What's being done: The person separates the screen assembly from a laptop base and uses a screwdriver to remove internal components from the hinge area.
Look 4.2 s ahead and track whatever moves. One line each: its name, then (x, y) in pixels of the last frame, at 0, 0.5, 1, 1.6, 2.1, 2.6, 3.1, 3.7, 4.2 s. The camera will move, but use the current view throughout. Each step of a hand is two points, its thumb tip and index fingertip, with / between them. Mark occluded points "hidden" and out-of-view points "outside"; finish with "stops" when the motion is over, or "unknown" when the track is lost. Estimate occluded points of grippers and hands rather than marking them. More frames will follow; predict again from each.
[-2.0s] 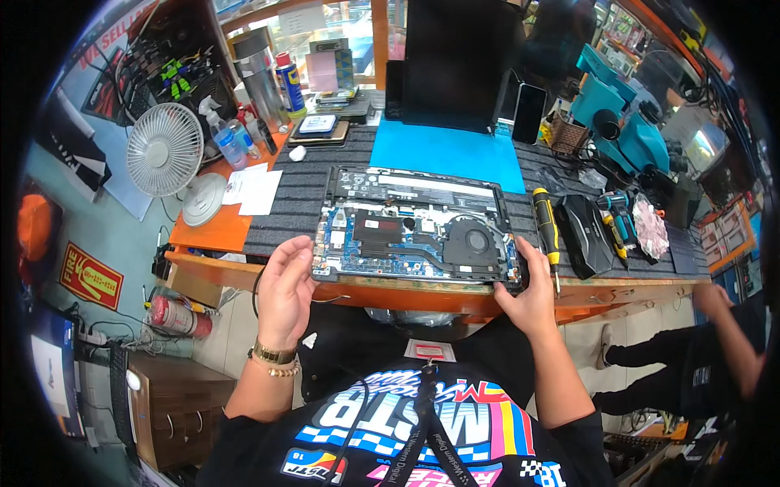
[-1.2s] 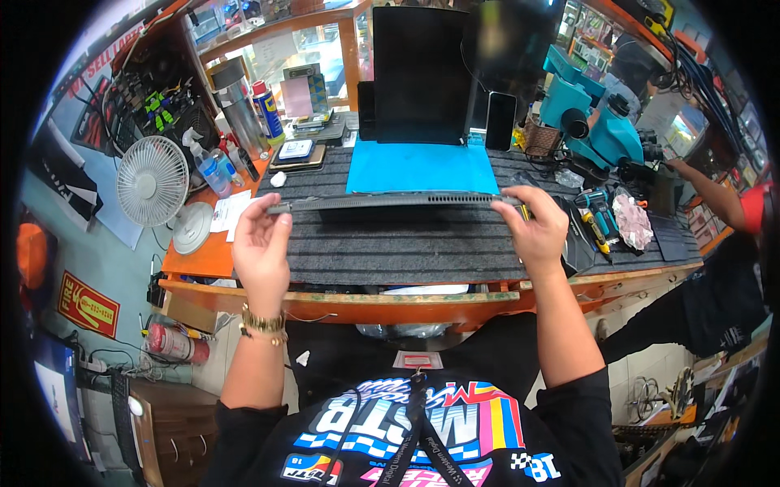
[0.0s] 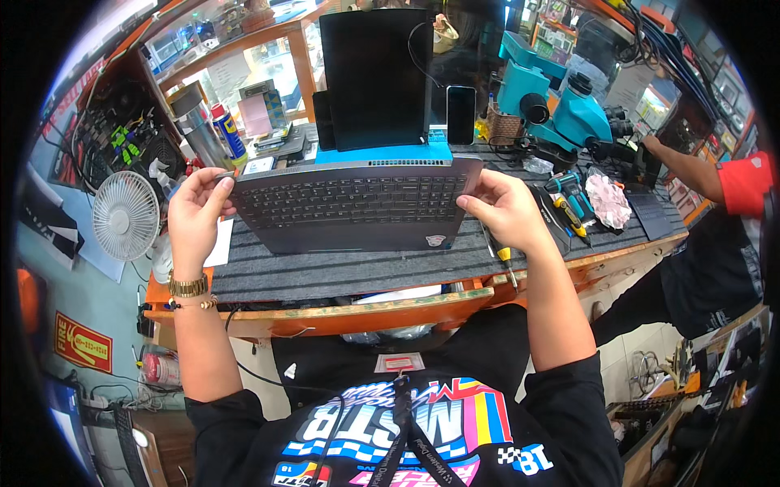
open laptop base with keyboard: (356, 207) (356, 208) (354, 209) (354, 211) (353, 211) (354, 210) (353, 214) (363, 272) (363, 286)
left hand: (227, 180)/(226, 174) (226, 181)/(224, 175) (227, 181)/(226, 175) (227, 183)/(226, 177) (226, 185)/(225, 179) (226, 185)/(225, 179) (227, 192)/(223, 188) (383, 300)/(380, 270) (386, 329)/(391, 307)
right hand: (458, 201)/(462, 198) (461, 178)/(458, 173) (463, 178)/(462, 173) (464, 178)/(462, 165) (464, 179)/(461, 165) (466, 181)/(462, 165) (471, 191)/(468, 174) (485, 289)/(482, 263) (474, 313)/(480, 293)

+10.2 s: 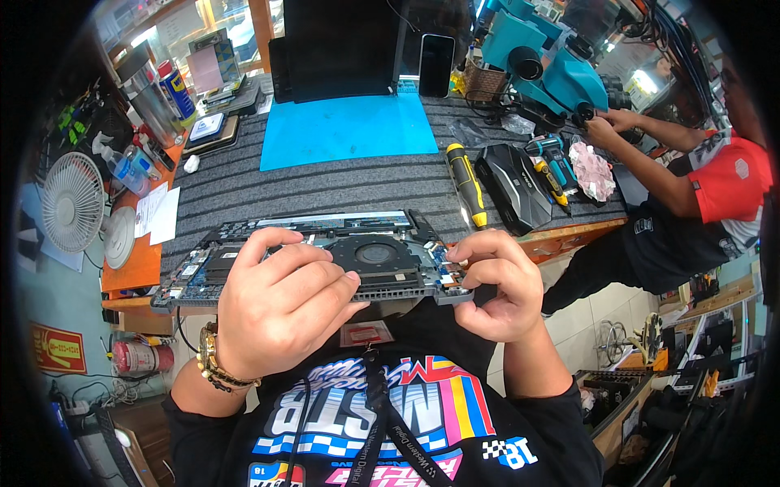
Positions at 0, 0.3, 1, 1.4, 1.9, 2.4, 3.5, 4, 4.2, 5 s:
open laptop base with keyboard: (317, 258) (317, 258) (315, 259) (314, 259) (314, 250) (323, 184) (321, 170) (320, 243) (317, 261) (319, 259)
right hand: (456, 298)/(465, 282) (455, 296)/(455, 278) (453, 296)/(454, 280) (452, 297)/(454, 279) (455, 272)/(456, 255) (448, 170)/(448, 154) (439, 146)/(436, 127) (453, 196)/(469, 165) (467, 196)/(480, 170) (445, 248)/(422, 236)

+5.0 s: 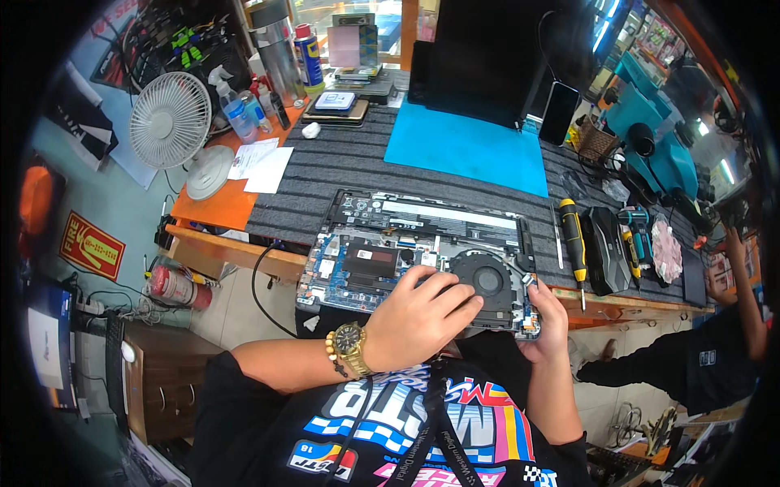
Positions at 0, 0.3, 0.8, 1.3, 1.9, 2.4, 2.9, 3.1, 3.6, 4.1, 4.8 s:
open laptop base with keyboard: (420, 261) (427, 259) (433, 244) (433, 230) (438, 233) (457, 226) (436, 190) (386, 150) (245, 135) (259, 109) (452, 56)
black laptop screen assembly: (487, 55) (487, 55) (487, 55) (487, 55) (487, 55) (487, 55) (487, 55) (487, 55) (494, 54) (522, 87) (631, 239)
left hand: (455, 324)/(477, 301) (447, 325)/(488, 300) (452, 303)/(498, 282) (448, 283)/(495, 268) (464, 169)/(460, 140) (451, 171)/(448, 180) (372, 140)/(390, 129) (298, 131)/(313, 109) (173, 182)/(184, 154) (183, 150)/(189, 134) (408, 32)/(409, 33)
right hand: (534, 286)/(515, 269) (537, 285)/(523, 264) (542, 274)/(522, 255) (542, 260)/(521, 244) (541, 259)/(527, 238) (570, 229)/(543, 203) (555, 95)/(508, 102) (547, 84)/(536, 90) (537, 63)/(536, 65) (585, 105)/(578, 101) (677, 319)/(679, 300)

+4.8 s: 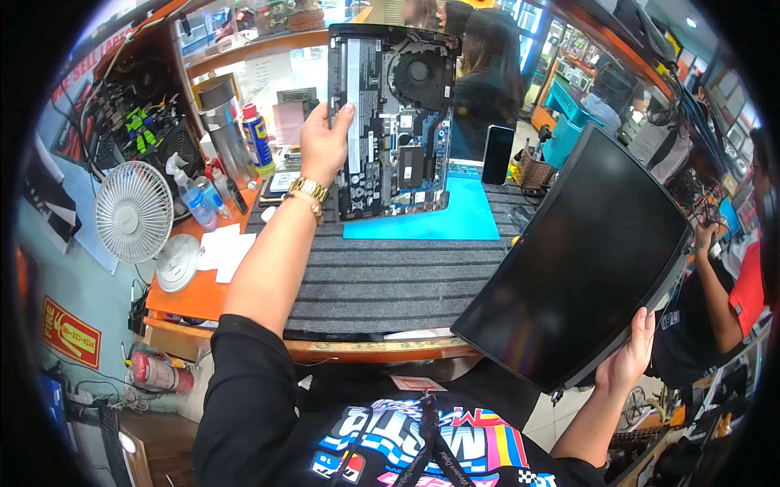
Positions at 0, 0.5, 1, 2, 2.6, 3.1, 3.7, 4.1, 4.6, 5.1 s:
open laptop base with keyboard: (392, 124) (425, 111) (413, 112) stops
black laptop screen assembly: (583, 262) (570, 274) (489, 257) (432, 282) (422, 281) (409, 271) stops
black and yellow screwdriver bit case: (524, 219) (524, 219) (524, 219) (524, 219) (524, 219) (524, 219) (524, 219) (524, 219) (524, 219) (560, 268)
slim dark vape pen: (238, 197) (238, 197) (238, 197) (238, 197) (221, 187) (302, 290) (551, 410) (554, 476) (522, 484) (527, 480)
left hand: (350, 107)/(351, 107) (392, 93)/(390, 93) (379, 99)/(367, 88) (245, 199)/(235, 209) (232, 184)/(224, 190) (269, 259)/(284, 258) (486, 404)/(480, 377) (526, 479)/(547, 452) (530, 481)/(544, 481) (537, 475)/(553, 473)
right hand: (642, 312)/(640, 295) (628, 327)/(625, 309) (548, 293)/(554, 280) (474, 308)/(477, 299) (454, 313)/(437, 310) (423, 297)/(399, 298) (434, 344)/(414, 337) (499, 351)/(483, 338) (585, 291)/(585, 284) (550, 285)/(580, 260)

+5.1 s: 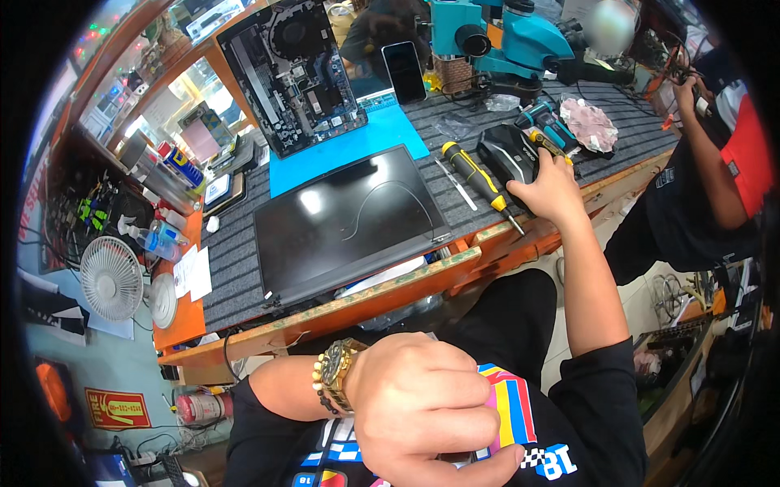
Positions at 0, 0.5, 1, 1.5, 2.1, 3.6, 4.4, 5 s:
black and yellow screwdriver bit case: (514, 161) (516, 165) (516, 165) (521, 177) (516, 174) (520, 186) (532, 178) (526, 168)
slim dark vape pen: (453, 459) (429, 454) (399, 467) (377, 470) (355, 458) (186, 215) hidden hidden
left hand: (483, 448)/(501, 447) (464, 435)/(481, 452) (438, 458)/(458, 459) (427, 456)/(440, 463) (389, 420)/(397, 408) (193, 208)/(190, 213) (178, 232)/(176, 232) (440, 222)/(466, 204)
right hand: (511, 184)/(541, 147) (504, 169)/(540, 135) (504, 170)/(535, 137) (503, 178)/(548, 149) (501, 224)/(535, 166) (540, 222)/(548, 157) (558, 193)/(553, 155) (555, 127)/(568, 122)

